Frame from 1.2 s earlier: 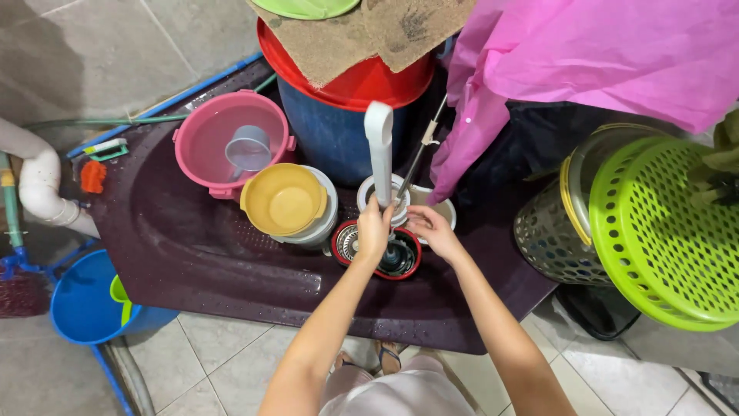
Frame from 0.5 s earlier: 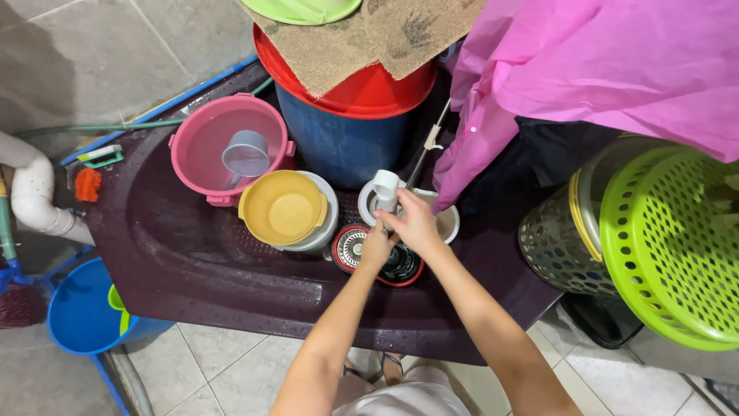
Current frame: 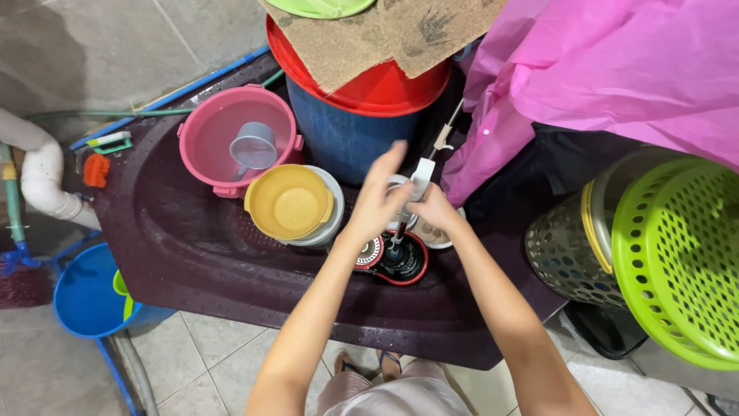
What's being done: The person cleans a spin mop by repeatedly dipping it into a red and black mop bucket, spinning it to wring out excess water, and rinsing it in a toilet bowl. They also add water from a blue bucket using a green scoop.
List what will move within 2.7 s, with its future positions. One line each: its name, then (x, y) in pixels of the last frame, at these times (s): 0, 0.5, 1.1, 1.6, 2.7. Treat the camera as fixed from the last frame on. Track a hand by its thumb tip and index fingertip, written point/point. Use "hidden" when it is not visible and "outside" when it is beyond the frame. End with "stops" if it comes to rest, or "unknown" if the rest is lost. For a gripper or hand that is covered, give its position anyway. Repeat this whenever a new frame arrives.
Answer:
spin mop with white grip and black shaft: (409, 213) (398, 210) (396, 174) (391, 154) (391, 195)
left hand: (408, 185)/(402, 148) (419, 179)/(396, 174) (370, 231)/(353, 211) (323, 304)/(320, 301) (325, 352)/(323, 337)
right hand: (403, 207)/(397, 193) (400, 219)/(405, 193) (391, 151)/(403, 145) (385, 122)/(396, 125) (485, 220)/(489, 205)

